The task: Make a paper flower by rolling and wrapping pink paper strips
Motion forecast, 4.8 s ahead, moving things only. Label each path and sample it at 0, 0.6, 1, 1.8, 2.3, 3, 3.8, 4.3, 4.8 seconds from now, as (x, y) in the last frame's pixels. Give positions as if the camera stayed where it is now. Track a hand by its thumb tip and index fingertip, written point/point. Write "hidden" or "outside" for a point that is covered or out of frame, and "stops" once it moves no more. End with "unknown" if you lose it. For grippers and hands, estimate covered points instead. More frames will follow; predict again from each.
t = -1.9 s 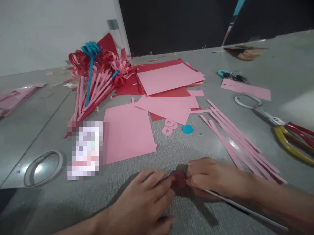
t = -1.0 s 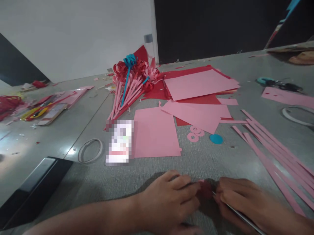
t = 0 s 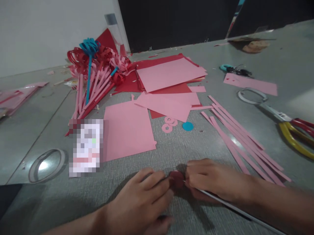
silver and black pen: (235, 210) (223, 215) (237, 213) (228, 214) (236, 216) (236, 214) (237, 216) (238, 214) (224, 218)
left hand: (174, 217)/(173, 194) (174, 219)/(173, 195) (173, 215)/(176, 194) (176, 224)/(173, 197) (176, 224)/(175, 192) (176, 234)/(178, 198) outside/(177, 200) outside/(177, 193) (178, 234)/(173, 197)
right hand: (189, 185)/(199, 195) (191, 187)/(199, 201) (190, 184)/(199, 196) (192, 187)/(204, 200) (191, 186)/(200, 199) (192, 185)/(201, 198) (190, 188)/(201, 199) (190, 191)/(201, 199) (194, 193)/(207, 207)

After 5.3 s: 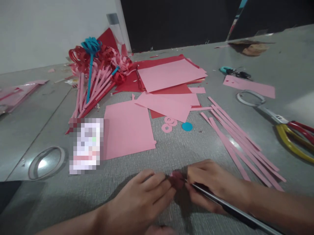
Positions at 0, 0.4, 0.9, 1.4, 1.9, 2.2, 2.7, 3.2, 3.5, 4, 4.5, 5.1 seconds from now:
silver and black pen: (230, 207) (238, 198) (230, 195) (238, 207) (234, 207) (235, 209) (230, 192) (221, 191) (236, 154) (201, 141) (195, 163) (127, 121)
small pink paper disc: (177, 179) (176, 178) (175, 178) (176, 179) (174, 178) (176, 179) (172, 131) stops
white tape roll: (251, 99) (251, 99) (251, 99) (251, 99) (251, 99) (251, 99) (251, 99) (251, 99) (251, 99) (251, 99) (251, 99) (237, 86)
left hand: (177, 232)/(176, 191) (176, 228)/(179, 190) (175, 227)/(178, 191) (173, 222)/(175, 192) (173, 224)/(174, 192) (171, 222)/(175, 193) (167, 205)/(173, 177) (167, 212)/(182, 182) (166, 210)/(180, 184) (176, 184)/(177, 160) (185, 149)/(183, 141) (131, 127)/(134, 123)

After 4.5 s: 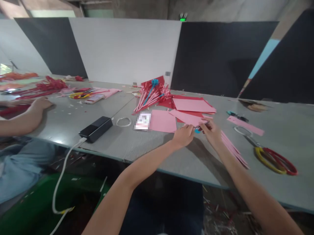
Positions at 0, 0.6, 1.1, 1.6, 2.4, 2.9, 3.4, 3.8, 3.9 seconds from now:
silver and black pen: (197, 128) (171, 112) (167, 120) stops
white tape roll: (242, 131) (234, 119) (222, 111) (192, 124) (195, 124) (194, 126) (201, 123) (199, 127) (198, 126)
left hand: (194, 130)/(194, 130) (170, 117)/(170, 117) (166, 119)/(168, 117) (191, 122)/(190, 114) (194, 125)/(193, 120) (193, 127)/(189, 127) (193, 130)/(193, 127) (190, 131)/(191, 130) (189, 130)/(191, 130)
right hand: (200, 123)/(199, 120) (234, 125)/(232, 120) (225, 113)/(223, 116) (199, 129)/(192, 126) (195, 132)/(189, 128) (196, 131)/(192, 125) (196, 129)/(195, 127) (193, 132)/(192, 131) (192, 132)/(191, 131)

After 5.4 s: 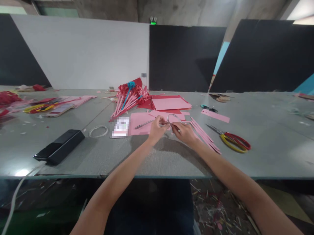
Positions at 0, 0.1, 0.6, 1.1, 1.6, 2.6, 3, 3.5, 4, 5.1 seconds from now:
white tape roll: (174, 121) (175, 120) (204, 117) (215, 125) stops
short piece of white tape: (167, 123) (168, 123) (159, 122) (172, 122) (177, 124) (203, 116) (192, 122) (186, 122) (174, 123) hidden
long pink paper strip: hidden hidden (198, 146) (198, 146) (198, 146) (198, 146) (200, 143) (195, 140) (151, 152) (153, 149)
left hand: (169, 125)/(165, 122) (169, 124)/(165, 123) (155, 116)/(158, 119) (169, 127)/(175, 117) (169, 128)/(173, 118) (169, 125)/(169, 120) (170, 128)/(171, 123) (171, 130)/(172, 126) (170, 131)/(171, 127) (169, 129)/(171, 129)
right hand: (173, 126)/(170, 126) (173, 126)/(171, 126) (205, 118)/(203, 118) (176, 123)/(171, 125) (179, 121)/(177, 126) (200, 118)/(200, 120) (190, 127)/(190, 125) (183, 127)/(186, 125) (168, 127)/(173, 125) (171, 129)/(172, 131)

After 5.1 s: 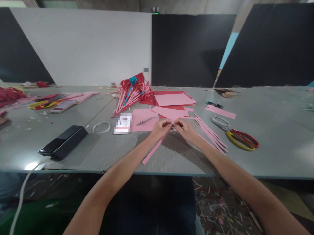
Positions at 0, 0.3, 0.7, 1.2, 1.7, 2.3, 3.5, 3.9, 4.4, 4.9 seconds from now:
long pink paper strip: (156, 146) (156, 146) (157, 146) (161, 146) (165, 148) (166, 151) (167, 152) (173, 151) (174, 154) (171, 147)
long pink paper strip: hidden hidden hidden hidden hidden hidden hidden (211, 137) (211, 137) (204, 138)
left hand: (171, 125)/(174, 125) (172, 126)/(174, 126) (172, 125)/(174, 125) (174, 124)/(174, 124) (174, 125)/(175, 125) (171, 126)/(173, 127) (169, 128)/(171, 129) (171, 124)/(171, 129) (168, 124)/(167, 129) (163, 121)/(164, 126)
right hand: (174, 125)/(174, 127) (175, 126)/(175, 128) (175, 125)/(174, 127) (175, 124)/(174, 125) (176, 125)/(174, 125) (175, 127)/(173, 127) (174, 128)/(172, 129) (174, 126)/(172, 128) (178, 126)/(178, 129) (196, 122)/(199, 116)

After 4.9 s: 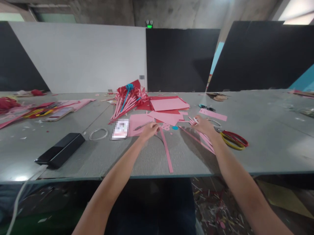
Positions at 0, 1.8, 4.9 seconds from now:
short piece of white tape: (195, 120) (182, 121) hidden
long pink paper strip: (199, 140) (190, 147) (168, 160)
left hand: (159, 126)/(160, 130) (163, 128)/(165, 126) (167, 131)/(169, 133)
right hand: (191, 126)/(193, 120) (179, 130)/(178, 120) (170, 132)/(166, 131)

